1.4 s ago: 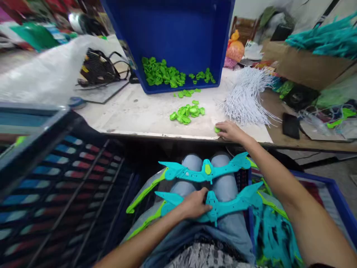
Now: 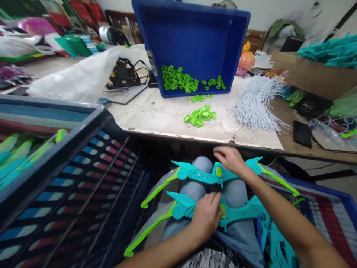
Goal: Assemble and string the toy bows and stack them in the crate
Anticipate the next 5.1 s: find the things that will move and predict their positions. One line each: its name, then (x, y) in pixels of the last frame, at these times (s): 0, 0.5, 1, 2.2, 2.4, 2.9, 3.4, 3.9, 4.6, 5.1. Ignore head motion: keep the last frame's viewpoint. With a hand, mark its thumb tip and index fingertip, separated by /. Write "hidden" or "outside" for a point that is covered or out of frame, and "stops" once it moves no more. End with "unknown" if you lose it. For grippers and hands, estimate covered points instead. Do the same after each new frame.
teal and green toy bow: (222, 213) (222, 212) (222, 204) (222, 206) (222, 205) (223, 215) (220, 219) stops
small green plastic cap: hidden (208, 117) (227, 137) (222, 215) (223, 212) (221, 216) (220, 220) stops
small green plastic cap: hidden hidden hidden hidden hidden hidden hidden (224, 142) (230, 176) (218, 174)
left hand: (222, 213)/(222, 197) (222, 227)/(224, 202) (225, 213)/(216, 208) (228, 208)/(218, 205) (227, 211)/(218, 206) (222, 225)/(226, 210) (217, 217)/(221, 204) (219, 166)/(217, 169) (218, 177)/(219, 167) (221, 163)/(215, 170)
right hand: (214, 154)/(211, 154) (207, 120)/(205, 116) (229, 136)/(221, 136) (226, 218)/(220, 214) (225, 214)/(225, 202) (231, 176)/(225, 175) (214, 118)/(209, 114) (225, 147)/(224, 143) (234, 183)/(230, 175) (221, 180)/(215, 175)

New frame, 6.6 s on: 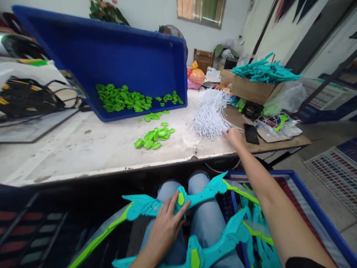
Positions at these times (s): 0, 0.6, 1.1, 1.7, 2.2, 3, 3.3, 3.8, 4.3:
teal and green toy bow: (195, 255) (195, 255) (195, 255) (195, 255) (195, 255) (195, 255) (195, 255) (195, 255) outside
white bow string: hidden hidden hidden (264, 175) (256, 174) (248, 179) (255, 177) (188, 209) (204, 226)
white bow string: hidden hidden hidden (256, 171) (249, 169) (241, 171) (258, 168) (249, 168) (270, 188)
left hand: (179, 213)/(190, 201) (174, 213)/(188, 201) (172, 210)/(187, 198) (221, 218)/(223, 209) (246, 196)/(247, 198) (258, 200)/(255, 205) (243, 198)/(244, 204) unknown
right hand: (224, 132)/(226, 133) (226, 122)/(226, 122) (223, 126)/(226, 127) (278, 203)/(276, 203) (275, 198)/(271, 197) (264, 194)/(259, 192) (255, 190)/(249, 189) (257, 191)/(252, 190) (298, 245)/(292, 242)

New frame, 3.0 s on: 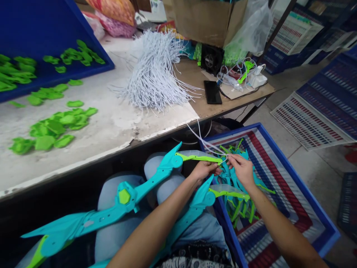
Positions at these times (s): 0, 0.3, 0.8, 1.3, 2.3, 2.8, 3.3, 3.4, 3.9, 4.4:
teal and green toy bow: (177, 229) (177, 229) (177, 229) outside (169, 247) (161, 243) outside outside outside outside
white bow string: (209, 147) (217, 143) (139, 203) (157, 216) stops
white bow string: (202, 140) (221, 132) (213, 134) (233, 149) (233, 186) (208, 239) outside outside outside hidden
left hand: (222, 164)/(220, 168) (208, 166)/(209, 171) unknown
right hand: (226, 157)/(222, 156) (218, 156)/(214, 156) (221, 155)/(218, 155) (254, 191)/(251, 188) (246, 202)/(244, 195) (249, 206)/(248, 189) outside outside outside/(110, 267) outside

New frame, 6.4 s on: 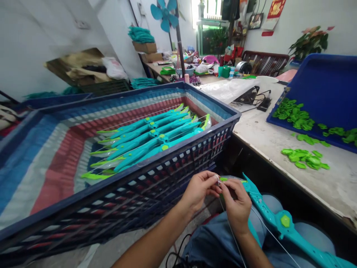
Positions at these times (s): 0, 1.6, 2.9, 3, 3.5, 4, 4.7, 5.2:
teal and green toy bow: (254, 234) (218, 207) outside stops
teal and green toy bow: (284, 223) (284, 223) (293, 233) (299, 237) (298, 231) (296, 231) (289, 221) (273, 211)
white bow string: (276, 240) hidden (302, 248) (310, 249) (291, 231) (287, 229) (279, 227) (251, 209)
white bow string: (233, 234) hidden (207, 243) stops
left hand: (223, 177)/(219, 179) (205, 195)/(208, 202) (261, 194)/(252, 195) (258, 191)/(251, 194) (235, 169)/(234, 172) (235, 167)/(233, 170) (240, 171)/(235, 170) (237, 173)/(234, 172)

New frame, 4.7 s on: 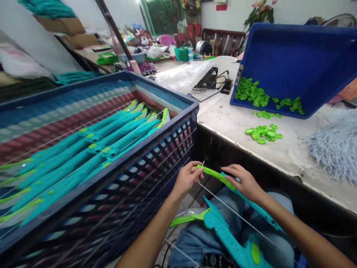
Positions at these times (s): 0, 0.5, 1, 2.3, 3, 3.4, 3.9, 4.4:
teal and green toy bow: (254, 203) (234, 199) (228, 190) (261, 220) (265, 219) (263, 220) (265, 223) (266, 224)
white bow string: (243, 219) (220, 207) (215, 186) (202, 185) (207, 184) (207, 191) (211, 199) (222, 215)
left hand: (205, 167)/(202, 165) (202, 170)/(201, 168) (202, 170)/(208, 165) (198, 166)/(197, 169) (203, 173)/(204, 171) (202, 173)/(204, 174) (201, 176)/(205, 174) (166, 185)/(169, 182)
right hand: (227, 177)/(221, 171) (203, 167)/(204, 170) (222, 138)/(224, 141) (198, 167)/(196, 162) (203, 168)/(200, 172) (205, 171)/(201, 174) (204, 173)/(201, 175) (224, 180)/(223, 179)

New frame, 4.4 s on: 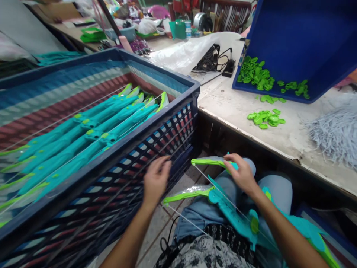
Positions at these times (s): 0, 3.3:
teal and green toy bow: (267, 199) (81, 128)
left hand: (169, 168)/(172, 165) (69, 136)/(67, 129)
right hand: (226, 163)/(224, 162) (170, 121)/(165, 120)

